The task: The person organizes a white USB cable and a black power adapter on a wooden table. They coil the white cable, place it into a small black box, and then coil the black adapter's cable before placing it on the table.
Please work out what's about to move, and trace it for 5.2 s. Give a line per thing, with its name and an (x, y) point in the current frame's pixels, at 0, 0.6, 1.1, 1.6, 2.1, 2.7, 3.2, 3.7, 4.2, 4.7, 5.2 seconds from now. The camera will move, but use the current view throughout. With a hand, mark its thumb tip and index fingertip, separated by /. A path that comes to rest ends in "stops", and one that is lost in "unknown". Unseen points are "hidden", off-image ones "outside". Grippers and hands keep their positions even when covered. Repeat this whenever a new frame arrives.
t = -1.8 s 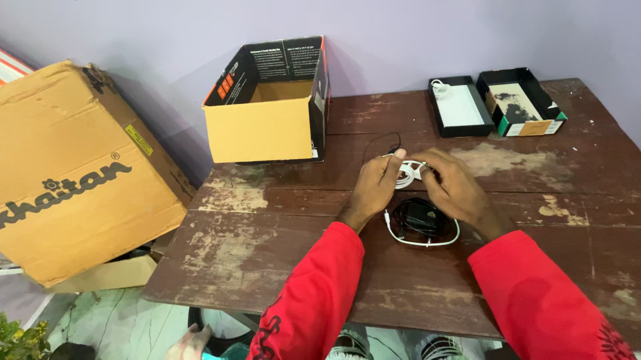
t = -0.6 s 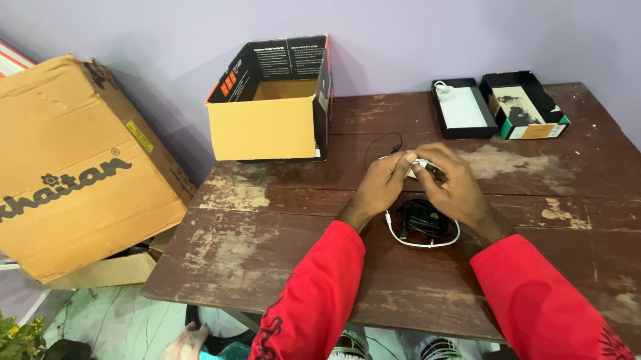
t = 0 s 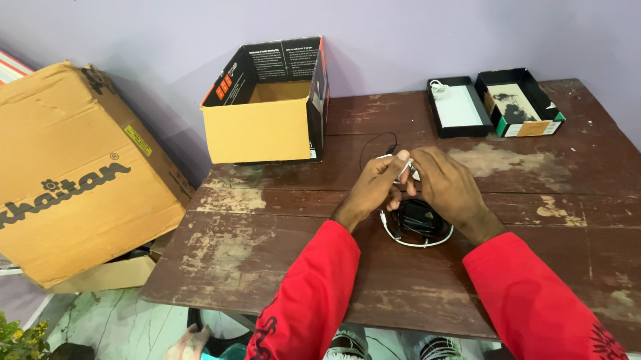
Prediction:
left hand: (402, 152)/(402, 180) (392, 150)/(390, 177) (403, 159)/(397, 184) (402, 160)/(405, 181) (394, 154)/(406, 168) (383, 149)/(394, 171) (387, 152)/(389, 166) (387, 151)/(389, 159) (386, 149)/(396, 169) (403, 163)/(409, 152) (397, 164)/(398, 142)
right hand: (420, 166)/(413, 153) (407, 167)/(399, 157) (408, 161)/(402, 177) (415, 159)/(407, 173) (418, 152)/(408, 167) (409, 161)/(402, 173) (408, 167)/(402, 164) (405, 163)/(399, 161) (404, 171)/(401, 162) (414, 163)/(409, 157) (415, 165)/(408, 156)

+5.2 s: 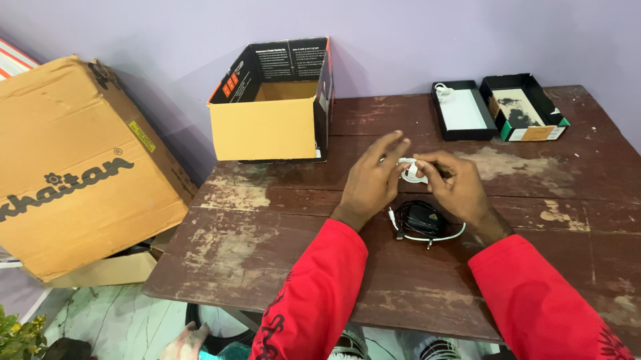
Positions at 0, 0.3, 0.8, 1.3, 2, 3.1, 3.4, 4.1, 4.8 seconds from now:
white USB cable: (412, 170) (412, 174) (405, 171) (418, 170) (413, 163) (414, 161) (410, 159) (407, 157) (392, 151)
left hand: (404, 165)/(406, 143) (405, 168)/(410, 155) (396, 168)/(403, 159) (406, 163)/(412, 154) (396, 162)/(403, 149) (396, 167)/(402, 147) (391, 164)/(399, 145) (393, 155)/(395, 145) (376, 149)/(381, 144)
right hand: (421, 167)/(414, 157) (417, 168)/(411, 159) (421, 165)/(414, 155) (431, 156)/(426, 144) (419, 166)/(438, 152) (418, 164)/(427, 159) (416, 164)/(427, 161) (417, 167)/(429, 155) (428, 171)/(439, 151)

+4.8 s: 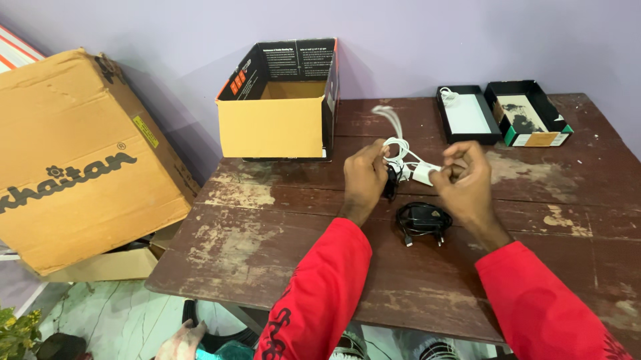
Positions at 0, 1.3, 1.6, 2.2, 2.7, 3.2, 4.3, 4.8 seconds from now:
white USB cable: (398, 151) (383, 144) (384, 143) (369, 139) (404, 148) (409, 153) (416, 161) (411, 166)
left hand: (381, 149)/(387, 144) (369, 139)/(372, 130) (370, 139)/(374, 133) (356, 135)/(361, 131) (391, 147)/(400, 143) (399, 151)/(404, 142) (403, 156)/(408, 149) (399, 157)/(402, 154)
right hand: (432, 172)/(444, 152) (441, 174)/(434, 155) (468, 148)/(462, 142) (419, 177)/(423, 168) (434, 163)/(436, 157) (417, 172)/(414, 155) (418, 167)/(421, 154) (405, 185)/(407, 169)

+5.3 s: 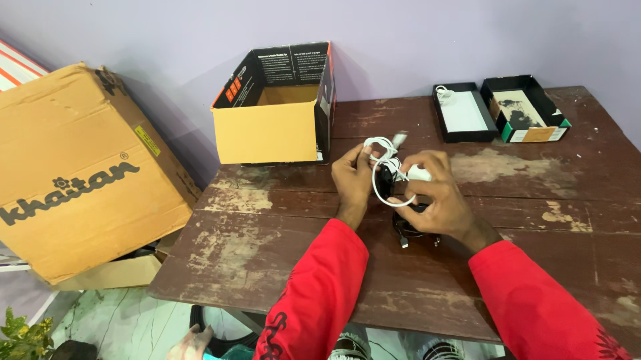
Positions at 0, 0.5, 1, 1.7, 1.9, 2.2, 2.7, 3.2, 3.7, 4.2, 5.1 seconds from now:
white USB cable: (381, 155) (387, 154) (385, 148) (391, 152) (402, 154) (409, 154) (415, 162) (404, 160) (381, 150) (380, 144) (411, 155)
left hand: (368, 147)/(372, 144) (375, 150)/(378, 144) (373, 145)/(378, 140) (381, 148)/(389, 145) (390, 152)/(397, 146) (397, 154)/(402, 147) (409, 165)/(411, 145) (394, 160)/(396, 151) (369, 145)/(370, 144) (369, 141)/(371, 140) (403, 157)/(404, 154)
right hand: (395, 205)/(411, 202) (393, 193)/(390, 180) (400, 180)/(405, 166) (404, 186)/(401, 165) (408, 175)/(407, 164) (415, 164)/(412, 154) (420, 169)/(417, 153) (413, 166)/(415, 151) (424, 167)/(421, 156) (435, 157)/(433, 150) (415, 171)/(413, 158)

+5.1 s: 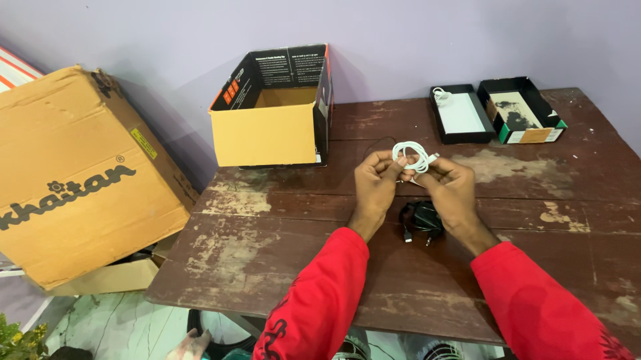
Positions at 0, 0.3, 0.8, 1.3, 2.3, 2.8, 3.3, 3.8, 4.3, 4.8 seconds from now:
white USB cable: (411, 157) (415, 158) (415, 160) (417, 161) (416, 164) (408, 165) (392, 157) (397, 165) (384, 162) (389, 166)
left hand: (403, 159)/(403, 155) (406, 161)/(406, 158) (408, 166)/(408, 161) (407, 168)/(407, 165) (405, 164)/(407, 161) (398, 164)/(399, 154) (381, 158)/(381, 155) (393, 166)/(387, 159) (378, 157)/(379, 151) (383, 170)/(384, 153)
right hand: (415, 173)/(412, 160) (415, 167)/(424, 147) (419, 165)/(413, 162) (420, 166)/(418, 161) (419, 166)/(421, 158) (411, 171)/(420, 159) (422, 176)/(417, 175) (400, 195)/(399, 187) (432, 188)/(434, 196) (414, 180)/(417, 156)

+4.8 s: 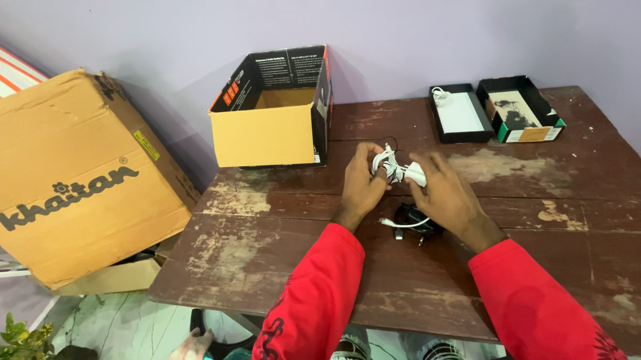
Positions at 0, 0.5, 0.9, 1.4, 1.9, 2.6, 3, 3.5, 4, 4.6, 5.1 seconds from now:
white USB cable: (385, 165) (389, 176) (376, 173) (382, 167) (395, 161) (406, 162) (406, 163) (406, 161) (404, 165) (393, 162) (386, 162)
left hand: (380, 169)/(380, 152) (388, 174)/(396, 157) (372, 165)/(379, 156) (383, 166)/(380, 152) (385, 156)/(383, 151) (403, 168)/(398, 158) (407, 171)/(401, 163) (403, 171)/(398, 161) (403, 172)/(401, 160) (387, 164)/(384, 153) (382, 163)/(380, 151)
right hand: (409, 178)/(412, 154) (403, 182)/(407, 182) (395, 187)/(395, 183) (426, 167)/(425, 161) (419, 166)/(415, 158) (418, 165)/(431, 148) (419, 164)/(443, 150) (423, 161)/(441, 158) (414, 172)/(413, 167) (420, 164)/(417, 167) (406, 184)/(410, 178)

